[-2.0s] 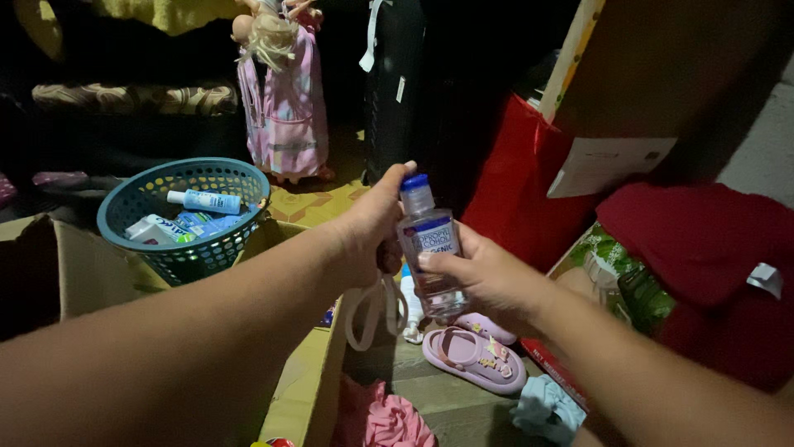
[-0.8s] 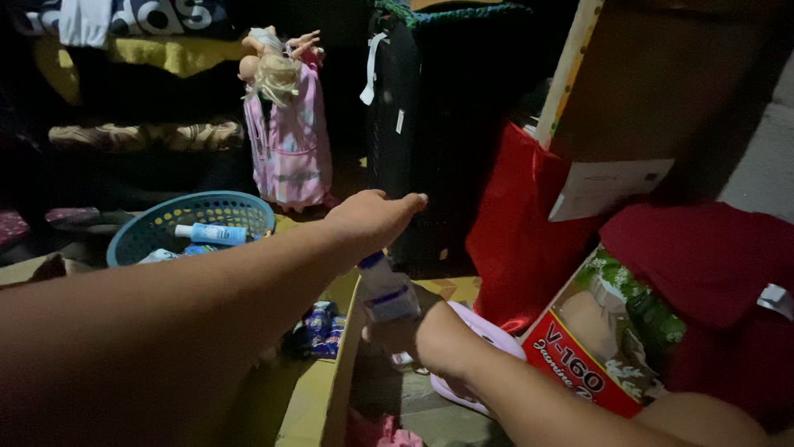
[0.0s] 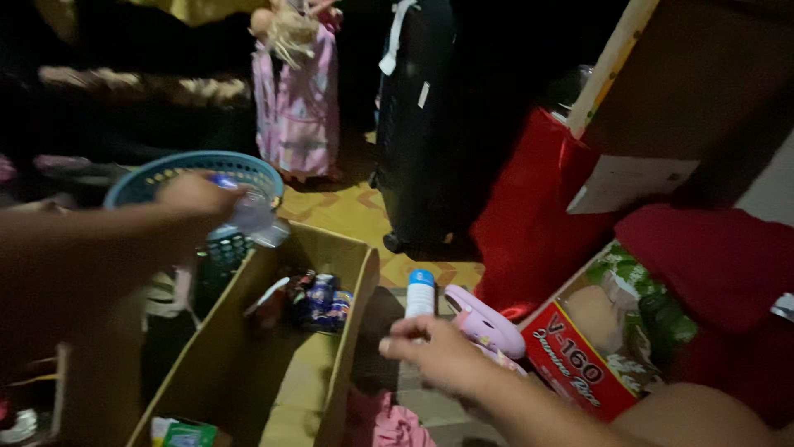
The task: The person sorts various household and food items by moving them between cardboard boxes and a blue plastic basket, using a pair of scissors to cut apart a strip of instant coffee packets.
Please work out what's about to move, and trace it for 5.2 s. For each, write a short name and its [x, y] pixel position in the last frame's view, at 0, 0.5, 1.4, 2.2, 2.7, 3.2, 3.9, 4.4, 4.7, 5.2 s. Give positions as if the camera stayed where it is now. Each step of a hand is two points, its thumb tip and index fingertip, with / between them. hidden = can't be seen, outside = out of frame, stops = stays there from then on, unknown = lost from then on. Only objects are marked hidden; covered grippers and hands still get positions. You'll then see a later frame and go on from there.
pink and white scissors: [184, 271] [175, 275] [370, 367] [392, 322] [356, 300] [319, 279] [287, 277] [313, 236] [303, 246] [298, 282]
small colorful tissue pack: [147, 230] [147, 230] [147, 230] [147, 230] [147, 230] hidden hidden [253, 207] [250, 245] [238, 285]
left hand: [249, 195]/[228, 213] [177, 207]/[178, 217] [321, 220]/[344, 251] [317, 274]/[317, 303] [310, 296]/[321, 293] [244, 215]/[244, 222] [239, 212]/[230, 220] [236, 212]/[246, 223] [238, 245]/[254, 260] [232, 287]/[246, 300]
right hand: [385, 348]/[395, 336] [382, 381]/[384, 380] [350, 345]/[341, 334] [368, 314]/[367, 328] [361, 290]/[339, 300] [320, 274]/[310, 284] [287, 274]/[280, 286] [282, 227]/[288, 239] [272, 227]/[275, 261] [265, 269]/[270, 295]

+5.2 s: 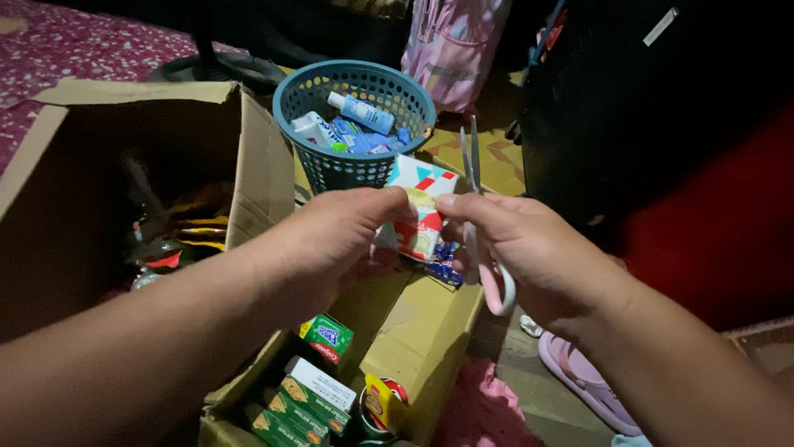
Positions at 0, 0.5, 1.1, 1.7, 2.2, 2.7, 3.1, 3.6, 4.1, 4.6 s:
pink and white scissors: [478, 223] [486, 203] [497, 197] [484, 216] [485, 213] [463, 237] [489, 228] [540, 291] [538, 284] [536, 298]
small colorful tissue pack: [417, 207] [430, 177] [427, 175] [436, 221] [410, 188] [358, 126] [342, 125] stops
gray and zebra-patterned cloth: outside outside outside outside outside outside outside outside [459, 428] [538, 281]
left hand: [406, 207]/[413, 226] [403, 206]/[419, 156] [424, 221]/[398, 116] [433, 264]/[435, 181] [417, 218]/[396, 186] [366, 131]/[336, 144] [413, 171]/[414, 195] [483, 264]/[497, 293] [482, 323]/[497, 342] [540, 197]/[538, 194]
right hand: [448, 198]/[438, 229] [472, 168]/[435, 186] [472, 174]/[447, 185] [463, 213]/[461, 247] [470, 190]/[453, 215] [438, 227]/[439, 254] [483, 241]/[477, 256] [540, 335]/[529, 297] [543, 323]/[524, 274] [541, 298]/[559, 269]

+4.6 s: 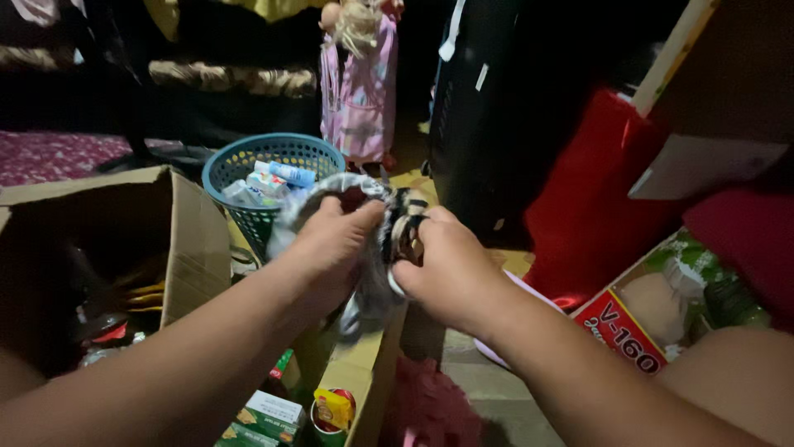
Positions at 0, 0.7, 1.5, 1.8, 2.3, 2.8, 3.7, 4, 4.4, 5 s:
pink and white scissors: [397, 271] [377, 242] [375, 219] [372, 192] [390, 186] [418, 170] [394, 213] [375, 206] [366, 203] [353, 259]
gray and zebra-patterned cloth: [360, 248] [347, 289] [360, 286] [284, 241] [338, 245] [359, 290] [338, 271] [321, 278] [319, 258] [343, 323]
left hand: [379, 203]/[385, 202] [389, 197]/[403, 198] [336, 188]/[354, 190] [321, 156]/[353, 181] [346, 174]/[367, 176] [385, 170]/[407, 186] [377, 174]/[397, 183] [326, 163]/[353, 166] [303, 144]/[321, 146] [373, 223]/[381, 220]
right hand: [396, 268]/[410, 248] [387, 298]/[402, 191] [367, 287]/[404, 181] [429, 198]/[367, 187] [496, 149]/[372, 211] [526, 136]/[387, 198] [380, 256]/[420, 163] [364, 273]/[404, 168] [364, 259]/[402, 179] [355, 287]/[380, 218]

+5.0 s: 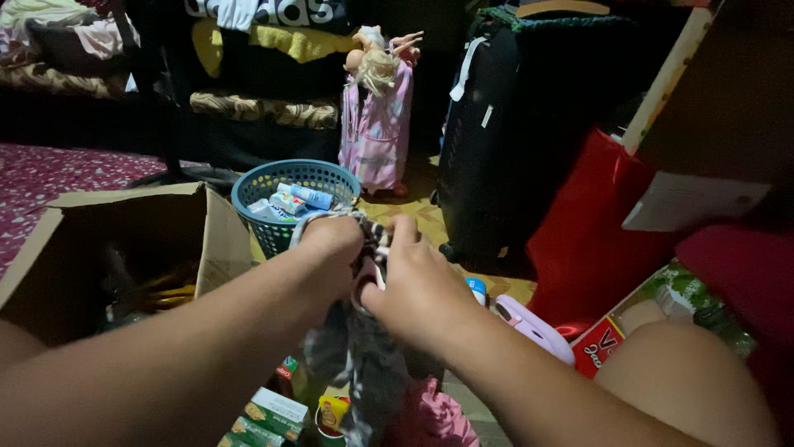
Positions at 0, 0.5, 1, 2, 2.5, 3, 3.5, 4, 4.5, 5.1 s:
pink and white scissors: [372, 263] [448, 212] [493, 201] [286, 231] [222, 245] [271, 254] [274, 255] [262, 250] [266, 228] [321, 264]
gray and zebra-patterned cloth: [354, 329] [320, 319] [459, 378] [416, 386] stops
strip of yellow Kopiko coffee packets: [170, 291] [170, 291] [170, 291] [170, 291] [170, 291] [170, 291] [170, 291] [167, 284] [143, 242] [192, 290]
large brown cardboard box: [130, 273] [130, 273] [130, 273] [130, 273] [130, 273] [130, 273] [170, 258] [122, 290] stops
left hand: [389, 234]/[397, 232] [396, 217]/[397, 207] [463, 341]/[482, 335] [278, 232]/[281, 251] [165, 258]/[169, 262] [176, 281]/[167, 273] [177, 210]/[166, 200] [169, 282]/[173, 285] [140, 192]/[133, 193] [310, 284]/[300, 272]
right hand: [373, 288]/[397, 228] [458, 215]/[477, 212] [502, 204]/[492, 210] [319, 220]/[286, 255] [238, 254]/[231, 275] [283, 249]/[276, 273] [278, 254]/[274, 273] [270, 251]/[264, 273] [269, 239]/[259, 255] [310, 276]/[303, 281]

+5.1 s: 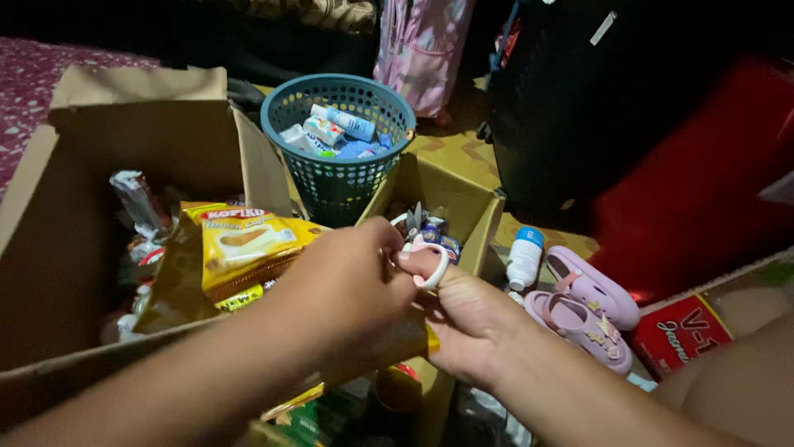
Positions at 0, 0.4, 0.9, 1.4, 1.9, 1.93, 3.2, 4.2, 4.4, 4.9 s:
pink and white scissors: [416, 242] [423, 231] [455, 180] [505, 153] [571, 113] [573, 116] [416, 259] [418, 226] [416, 224] [413, 230]
strip of yellow Kopiko coffee packets: [273, 279] [316, 295] [364, 320] [349, 212] [392, 170] [391, 171] [296, 177] [306, 183] [305, 182] [312, 197]
left hand: [412, 274]/[392, 252] [389, 244]/[385, 236] [378, 244]/[423, 240] [380, 155]/[369, 158] [373, 113]/[352, 118] [377, 115]/[355, 120] [276, 78]/[303, 52] [296, 101]/[319, 84] [294, 100]/[316, 84] [309, 111]/[335, 95]
right hand: [404, 257]/[389, 260] [408, 260]/[395, 259] [454, 259]/[430, 221] [483, 172]/[475, 181] [519, 142]/[505, 127] [520, 146]/[511, 135] [458, 254]/[386, 302] [474, 217]/[388, 270] [477, 221]/[392, 273] [442, 242]/[391, 278]

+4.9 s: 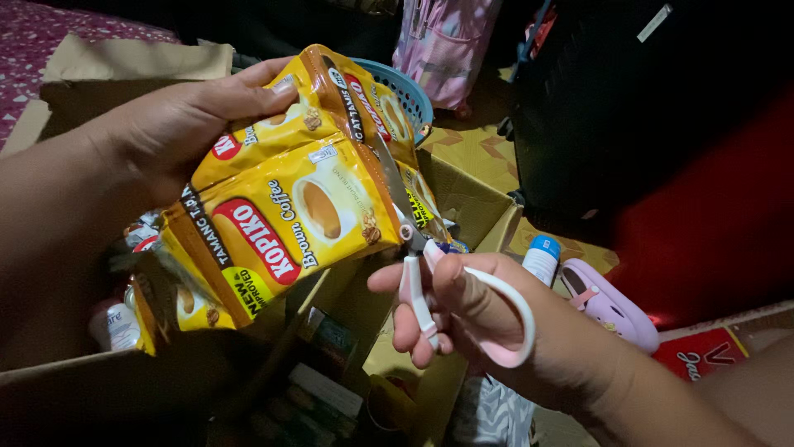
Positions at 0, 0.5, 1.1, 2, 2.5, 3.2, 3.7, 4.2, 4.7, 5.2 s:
pink and white scissors: [411, 238] [406, 236] [402, 239] [399, 244] [415, 248] [404, 240] [404, 239] [394, 242] [392, 252] [390, 315]
strip of yellow Kopiko coffee packets: [292, 196] [292, 208] [288, 208] [289, 224] [291, 231] [299, 241] [302, 258] [295, 289] [272, 315] [253, 351]
yellow Kopiko twin coffee packet: hidden hidden hidden hidden hidden hidden hidden hidden [463, 212] [427, 244]
left hand: [291, 91]/[325, 73] [300, 111]/[314, 94] [301, 135]/[339, 89] [311, 159]/[349, 123] [317, 165]/[357, 130] [340, 193]/[376, 168] [353, 222]/[398, 194] [352, 255]/[391, 235] [373, 222]/[391, 257] [387, 209]/[403, 266]
right hand: [444, 259]/[384, 289] [435, 257]/[381, 289] [434, 265]/[397, 315] [399, 281]/[396, 313] [436, 253]/[397, 317] [401, 270]/[384, 307] [398, 264]/[384, 301] [388, 266]/[378, 307] [374, 276]/[382, 309] [368, 344]/[368, 347]

